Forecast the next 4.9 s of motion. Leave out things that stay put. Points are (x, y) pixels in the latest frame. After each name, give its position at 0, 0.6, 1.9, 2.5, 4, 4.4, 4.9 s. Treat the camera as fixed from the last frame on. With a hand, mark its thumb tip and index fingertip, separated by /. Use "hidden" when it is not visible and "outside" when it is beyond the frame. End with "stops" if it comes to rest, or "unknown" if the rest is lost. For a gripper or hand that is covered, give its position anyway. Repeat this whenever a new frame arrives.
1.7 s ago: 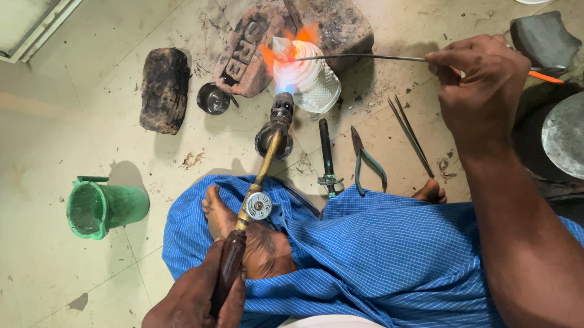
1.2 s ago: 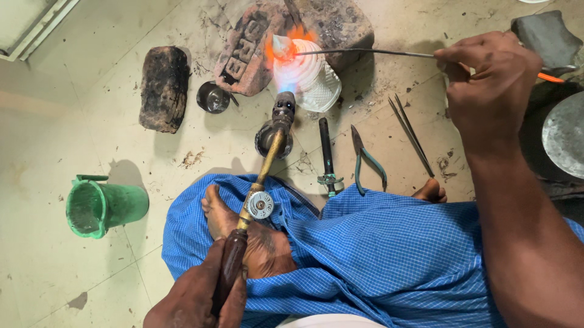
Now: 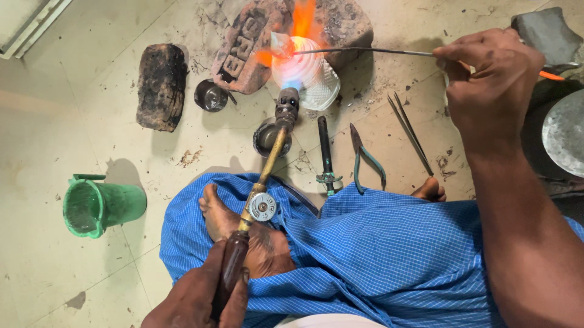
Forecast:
brass gas torch: (262, 179) (263, 180) (194, 175) (277, 181) (292, 174) (276, 169) (280, 169)
long thin metal rod: (408, 53) (409, 52) (497, 126) (491, 85) (496, 87) (482, 100) (427, 93)
left hand: (241, 276)/(220, 238) (243, 276)/(221, 235) (192, 261)/(179, 231) (256, 263)/(248, 225) (272, 253)/(275, 215) (257, 239)/(263, 212) (260, 239)/(269, 207)
right hand: (451, 64)/(443, 57) (454, 61)/(444, 56) (537, 194)/(547, 184) (541, 182)/(553, 171) (544, 205)/(544, 184) (543, 211)/(548, 183) (486, 198)/(489, 166)

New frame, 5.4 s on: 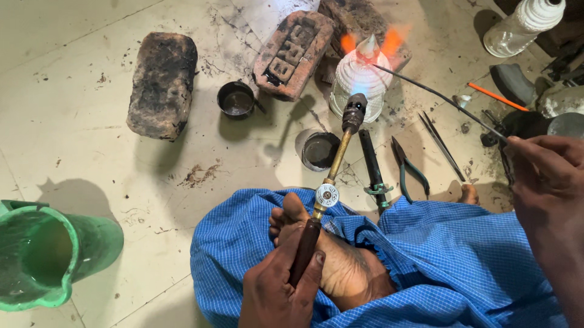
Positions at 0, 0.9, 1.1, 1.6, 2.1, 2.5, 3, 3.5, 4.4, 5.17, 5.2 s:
brass gas torch: (332, 173) (337, 174) (330, 174) (331, 175) (331, 175) (331, 173) (329, 174) (331, 176) (337, 177) (241, 225) (238, 229)
long thin metal rod: (455, 106) (460, 106) (453, 110) (446, 108) (445, 106) (446, 106) (442, 108) (446, 104) (445, 108) (413, 71) (411, 71)
left hand: (318, 255)/(311, 225) (322, 259)/(313, 224) (317, 257)/(307, 221) (314, 261)/(306, 225) (314, 259)/(306, 228) (314, 260)/(305, 225) (313, 260)/(304, 225) (314, 260)/(304, 224) (318, 270)/(305, 232) outside/(202, 321) outside/(199, 325)
right hand: (517, 157)/(512, 146) (514, 150)/(512, 142) (508, 151)/(507, 143) (498, 144)/(498, 141) (498, 146)/(500, 142) (500, 145)/(502, 142) (492, 146)/(494, 144) (499, 139)/(501, 139) (490, 149)/(491, 144) (451, 79)/(443, 81) (449, 79)/(441, 81)

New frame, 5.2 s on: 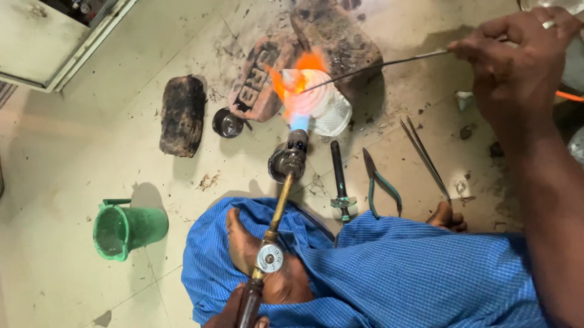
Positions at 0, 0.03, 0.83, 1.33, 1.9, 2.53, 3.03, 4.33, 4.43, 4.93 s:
brass gas torch: (277, 217) (275, 219) (261, 215) (267, 216) (267, 217) (268, 216) (268, 217) (267, 220) stops
long thin metal rod: (411, 58) (408, 58) (398, 63) stops
left hand: (258, 312)/(241, 287) (254, 313)/(241, 289) (250, 311)/(226, 279) (254, 315)/(229, 279) (253, 314)/(227, 277) (255, 317)/(231, 278) (256, 315)/(228, 277) (252, 319)/(227, 282) (251, 318)/(225, 281) (251, 323)/(227, 286)
right hand: (473, 55)/(458, 62) (472, 55)/(456, 63) (463, 64)/(447, 72) (463, 68)/(447, 75) (463, 69)/(447, 76) (463, 68)/(448, 75) (463, 67)/(448, 74) stops

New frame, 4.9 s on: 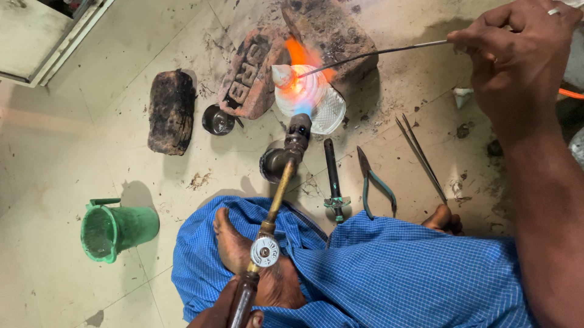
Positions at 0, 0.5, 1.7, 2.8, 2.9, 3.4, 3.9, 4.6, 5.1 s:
brass gas torch: (274, 211) (251, 207) (265, 202) (266, 203) (265, 203) (264, 202) (263, 203) (246, 204) (220, 204)
long thin metal rod: (411, 46) (408, 48) (410, 47) (410, 48) (412, 46) (410, 46) (411, 44) (431, 25) (460, 156)
left hand: (256, 308)/(234, 272) (234, 300)/(223, 275) (255, 298)/(236, 262) (256, 302)/(233, 265) (255, 299)/(234, 262) (255, 300)/(237, 261) (248, 302)/(228, 264) (243, 300)/(223, 266) (238, 289)/(219, 259)
right hand: (481, 48)/(466, 53) (481, 45)/(468, 48) (478, 43)/(465, 45) (468, 38)/(460, 40) (466, 38)/(458, 42) (468, 37)/(461, 44) (478, 39)/(462, 39) (504, 37)/(487, 27) (492, 193)/(483, 170)

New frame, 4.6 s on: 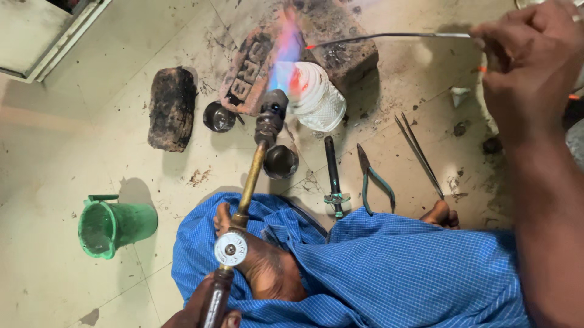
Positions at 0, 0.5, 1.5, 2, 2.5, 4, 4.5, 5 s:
brass gas torch: (244, 205) (218, 204) (276, 206) (238, 183) (245, 170) (227, 167) (267, 162) (258, 157)
long thin metal rod: (429, 35) (453, 161) (380, 234) (502, 192) (471, 99) (458, 99) stops
green-handled pliers: (370, 175) (370, 175) (370, 175) (370, 175) (370, 175) (380, 128) (362, 113) (357, 124)
left hand: (239, 301)/(219, 267) (234, 291)/(214, 260) (279, 286)/(262, 259) (247, 247)/(239, 227) (255, 231)/(249, 220) (234, 223)/(240, 221) (269, 215)/(270, 212) (261, 207)/(267, 216)
right hand: (497, 49)/(481, 38) (484, 197)/(475, 175) (222, 276)/(212, 239) (529, 237)/(538, 233) (448, 167)/(451, 141) (383, 132)/(377, 141) (362, 121)/(370, 135) (359, 132)/(368, 145)

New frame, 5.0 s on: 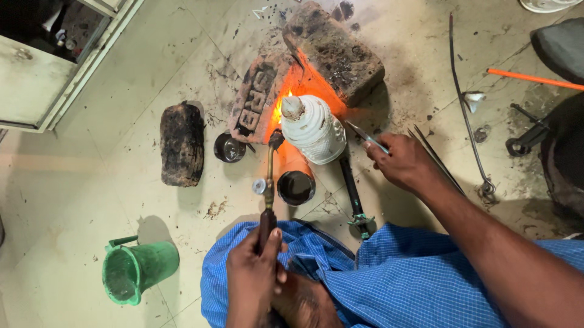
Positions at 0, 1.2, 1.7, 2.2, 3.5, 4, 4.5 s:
brass gas torch: (269, 179) (287, 166) (277, 171) (289, 154) (287, 148) (271, 173) (258, 235)
white tiered ornament with pointed tip: (314, 128) (322, 122) (305, 122) (320, 104) (327, 93) (334, 92) (334, 92)
green-handled pliers: (370, 139) (364, 147) (349, 157) (354, 139) (340, 154) (416, 169) (420, 191)
long metal tweezers: (438, 162) (438, 162) (438, 162) (438, 162) (438, 162) (438, 162) (455, 167)
left hand: (278, 231)/(284, 239) (298, 218)/(299, 215) (295, 217)/(292, 210) (305, 203)/(304, 197) (305, 196)/(303, 186) (283, 230)/(282, 218) (283, 284)/(280, 267)
right hand: (366, 145)/(375, 157) (377, 142)/(375, 159) (370, 128)/(370, 145) (384, 103)/(379, 120) (373, 118)/(365, 138) (436, 167)/(456, 178) (484, 178)/(492, 167)

